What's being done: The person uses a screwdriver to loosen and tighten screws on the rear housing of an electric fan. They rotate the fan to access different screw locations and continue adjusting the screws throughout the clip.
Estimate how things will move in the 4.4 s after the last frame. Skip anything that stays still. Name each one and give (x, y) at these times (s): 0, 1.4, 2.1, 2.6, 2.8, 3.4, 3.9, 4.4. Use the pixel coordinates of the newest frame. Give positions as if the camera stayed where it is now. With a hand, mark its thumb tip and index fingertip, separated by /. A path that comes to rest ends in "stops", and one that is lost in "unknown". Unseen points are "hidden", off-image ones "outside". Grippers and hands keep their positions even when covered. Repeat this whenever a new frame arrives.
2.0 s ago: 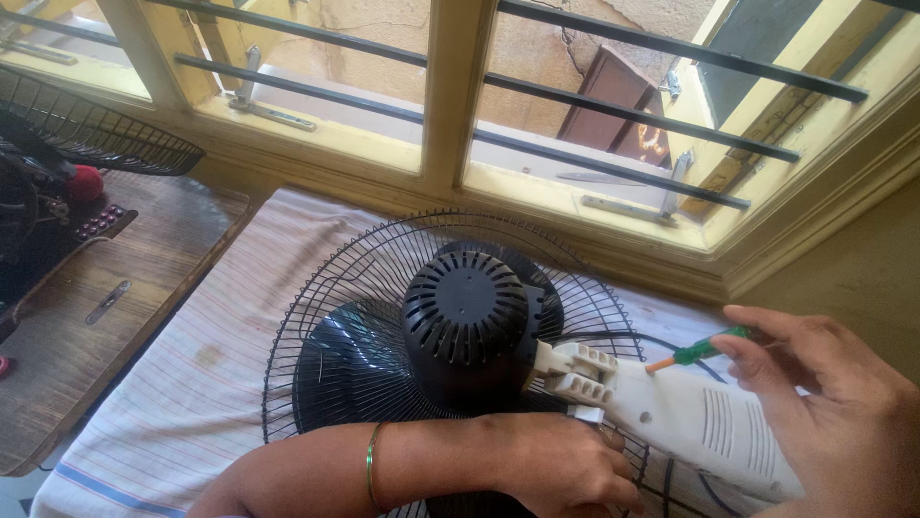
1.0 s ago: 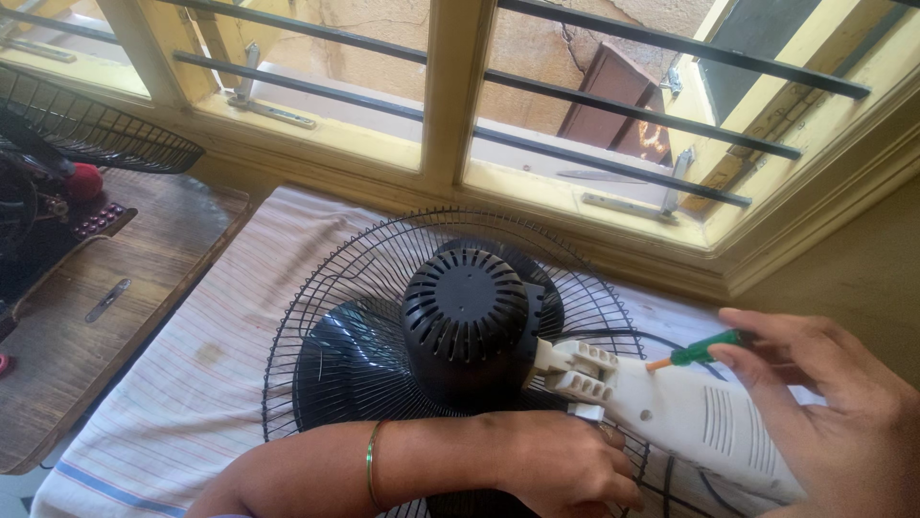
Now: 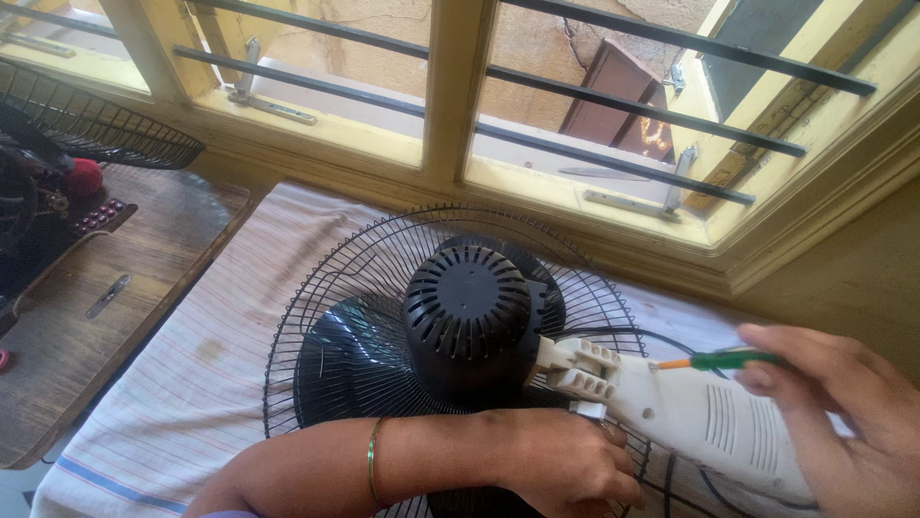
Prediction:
green-handled screwdriver: (716, 361) (708, 431) (705, 414) (702, 409) stops
right hand: (752, 376)/(745, 339) (744, 454)/(733, 421) (744, 447)/(737, 405) (737, 433)/(725, 391) (741, 441)/(728, 411) (747, 417)/(724, 384) (770, 416)/(736, 396) (733, 430)/(717, 392)

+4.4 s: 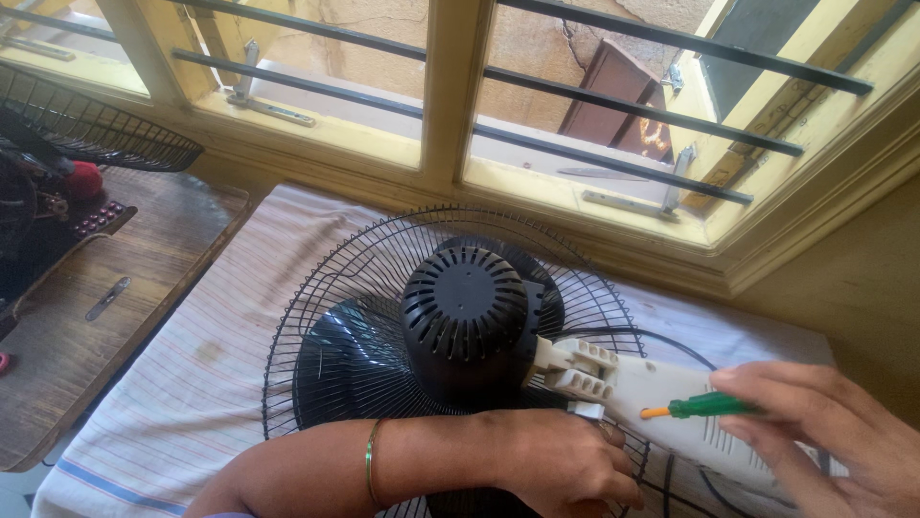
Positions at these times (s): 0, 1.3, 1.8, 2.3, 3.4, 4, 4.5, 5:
green-handled screwdriver: (699, 406) (694, 407) (696, 415) outside (896, 387) (855, 369) (830, 357) (811, 376)
left hand: outside/(644, 502) outside/(638, 504) (601, 513)/(636, 507) (613, 507)/(648, 491) (610, 504)/(646, 492) (628, 501)/(655, 480) (634, 491)/(657, 478) (630, 517)/(647, 487)
right hand: (730, 430)/(713, 392) (723, 425)/(711, 383) (712, 441)/(715, 395) outside outside (870, 348)/(890, 328) (855, 342)/(873, 321) (799, 376)/(818, 359)

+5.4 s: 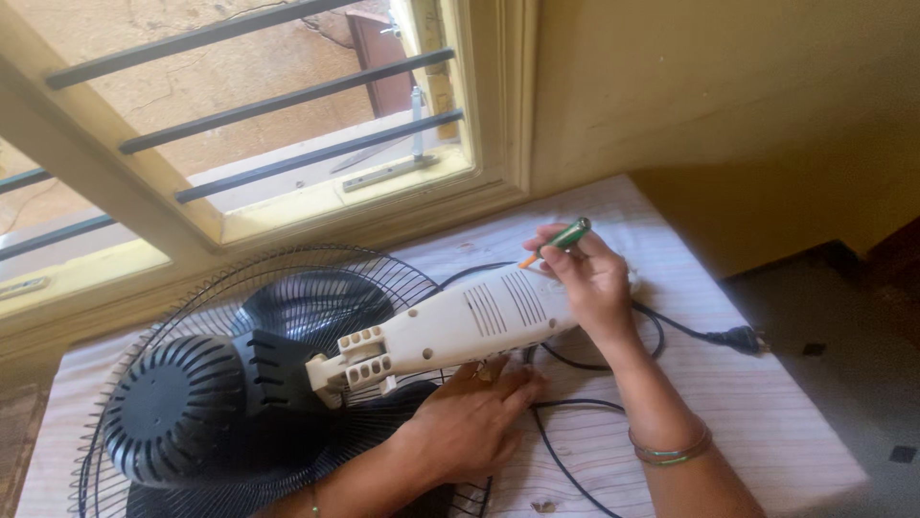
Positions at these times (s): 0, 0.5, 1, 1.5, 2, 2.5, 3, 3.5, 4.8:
green-handled screwdriver: (561, 242) (548, 243) (543, 228) (572, 220) (593, 248) (572, 253) (561, 265) (568, 255) (568, 257)
left hand: (512, 439)/(538, 379) (568, 434)/(569, 358) (560, 394)/(563, 383) (558, 389)/(572, 365) (559, 388)/(569, 369) (548, 343)/(557, 287) (536, 351)/(541, 294) (537, 356)/(542, 324) (563, 360)/(563, 332)
right hand: (549, 251)/(543, 232) (543, 253)/(536, 238) (532, 242)/(535, 230) (556, 228)/(556, 216) (578, 256)/(573, 250) (554, 261)/(555, 249) (541, 279)/(541, 262) (556, 271)/(557, 253) (553, 264)/(562, 257)

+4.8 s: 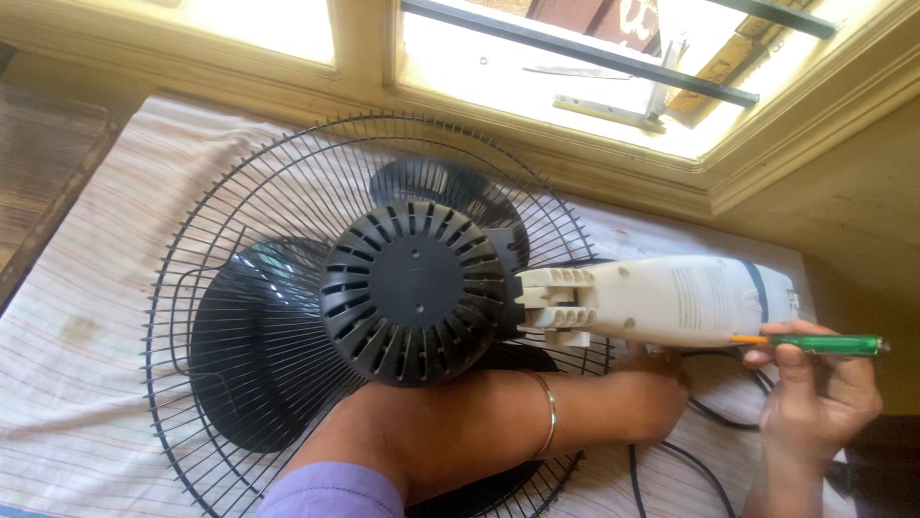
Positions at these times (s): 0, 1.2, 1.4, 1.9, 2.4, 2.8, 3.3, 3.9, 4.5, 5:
green-handled screwdriver: (805, 342) (846, 350) outside (888, 340) (852, 337) (854, 342) (857, 332) (854, 332) (847, 328) (842, 353)
black electric fan with white base: (482, 302) (482, 302) (482, 302) (482, 302) (482, 302) (482, 302) (482, 302) (482, 302) (460, 291) (458, 289)
left hand: (660, 412)/(668, 383) (649, 412)/(664, 376) (654, 403)/(665, 375) (648, 409)/(665, 375) (640, 415)/(663, 373) (644, 416)/(667, 375) (643, 415)/(667, 375) (720, 418)/(752, 396) (707, 339)/(712, 288) (747, 358)/(719, 273)
right hand: (783, 339)/(790, 337) (814, 340)/(817, 344) (898, 345)/(917, 342) (869, 334)/(884, 329) (821, 320)/(837, 302) (876, 338)/(899, 324) (896, 341)/outside (894, 341)/(918, 319) (866, 331)/(911, 312) (874, 345)/(882, 318)

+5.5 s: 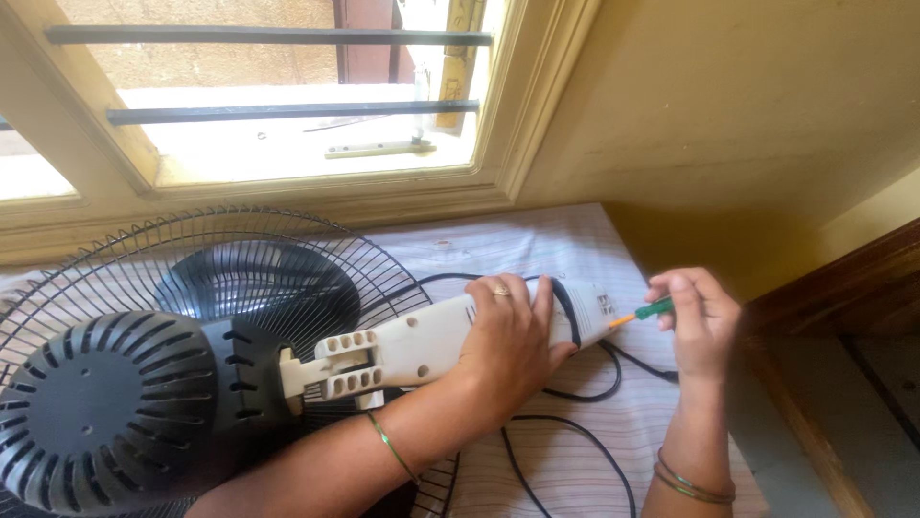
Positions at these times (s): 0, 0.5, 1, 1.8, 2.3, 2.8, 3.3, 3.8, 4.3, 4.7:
green-handled screwdriver: (647, 311) (665, 302) (657, 267) (632, 268) (630, 264) (635, 265) (639, 263) (634, 259) stops
left hand: (569, 344)/(535, 274) (563, 344)/(540, 276) (541, 344)/(556, 284) (541, 341)/(557, 283) (543, 343)/(557, 283) stops
right hand: (676, 278)/(659, 281) (707, 295)/(707, 288) (702, 258)/(710, 248) (656, 257)/(660, 238) (649, 261)/(660, 231) (648, 257)/(668, 228) (647, 260)/(671, 227) (644, 263)/(665, 223) (630, 258)/(658, 227) (626, 263)/(661, 225)

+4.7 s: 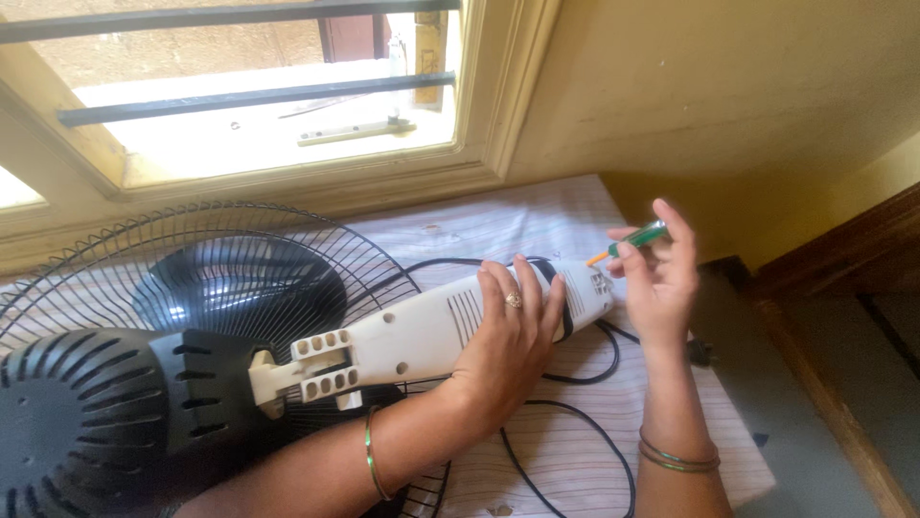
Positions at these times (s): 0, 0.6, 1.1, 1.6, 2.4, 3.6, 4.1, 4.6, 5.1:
green-handled screwdriver: (627, 243) (651, 252) (643, 250) (643, 249) (646, 254) (680, 249) (654, 254) stops
right hand: (623, 245)/(659, 202) (651, 246)/(686, 213) (663, 242)/(680, 201) (667, 239)/(680, 209) (684, 237)/(685, 210) (702, 233)/(723, 206) (670, 238)/(686, 208) (675, 237)/(686, 217) (689, 235)/(694, 210)

